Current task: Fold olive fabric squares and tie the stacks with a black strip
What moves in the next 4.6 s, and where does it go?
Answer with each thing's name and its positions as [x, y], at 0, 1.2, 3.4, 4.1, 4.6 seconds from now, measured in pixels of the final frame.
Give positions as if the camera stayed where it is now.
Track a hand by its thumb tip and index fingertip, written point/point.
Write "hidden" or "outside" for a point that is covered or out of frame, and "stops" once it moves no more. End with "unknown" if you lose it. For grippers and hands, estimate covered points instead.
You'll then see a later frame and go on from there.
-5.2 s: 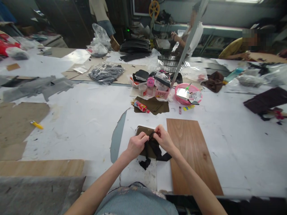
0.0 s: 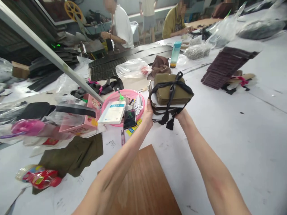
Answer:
olive fabric stack tied with black strip: [170, 97] [157, 91] stops
small yellow packet: [133, 128] [133, 128] [133, 128] [143, 136] [129, 100]
left hand: [148, 100]/[153, 100] [155, 121]/[150, 111] unknown
right hand: [174, 99]/[170, 101] [165, 109]/[168, 109] [169, 125]/[171, 123] [150, 137]/[148, 138] [131, 105]/[133, 97]

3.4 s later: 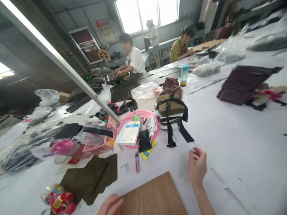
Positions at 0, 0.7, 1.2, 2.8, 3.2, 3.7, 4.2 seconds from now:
small yellow packet: [149, 150] [159, 161] [146, 122] [135, 122] stops
red-capped drink bottle: [59, 199] [59, 199] [59, 199] [41, 212] outside outside outside
right hand: [187, 149]/[190, 146] [167, 163]/[164, 163] [146, 127]/[147, 119] outside/[54, 202] outside [79, 205]/[82, 199] outside

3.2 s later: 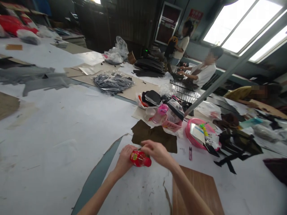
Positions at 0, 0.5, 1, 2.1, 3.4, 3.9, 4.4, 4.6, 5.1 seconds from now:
red-capped drink bottle: [139, 158] [122, 149] [121, 149] hidden [106, 139] stops
single olive fabric square: hidden [137, 154] [135, 153] [142, 162] hidden hidden hidden hidden hidden
left hand: [137, 156]/[138, 150] [127, 154]/[125, 146] [128, 155]/[124, 149] unknown
right hand: [144, 148]/[143, 143] [149, 149]/[150, 147] [143, 154]/[138, 152] [151, 161]/[151, 161] [142, 130]/[146, 124] [136, 131]/[137, 129] [161, 137]/[163, 137] [162, 133]/[160, 131] unknown

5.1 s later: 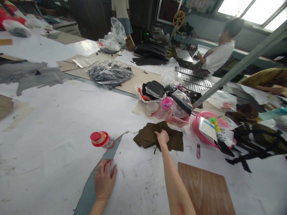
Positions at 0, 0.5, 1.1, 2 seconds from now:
loose olive fabric pieces: [157, 136] [155, 137] [153, 140] [163, 140]

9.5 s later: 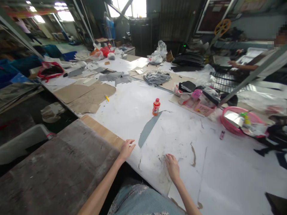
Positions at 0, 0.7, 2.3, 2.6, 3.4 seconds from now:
white paper scrap: hidden hidden [147, 84] [145, 88] [147, 128]
left hand: [136, 145]/[135, 141] [140, 115]/[137, 111] [144, 85]/[144, 85] [143, 91]/[143, 90] [143, 131]/[144, 131]
right hand: [168, 160]/[166, 156] [170, 110]/[174, 108] [170, 107]/[172, 109] [171, 107]/[172, 109] [170, 121]/[171, 118]

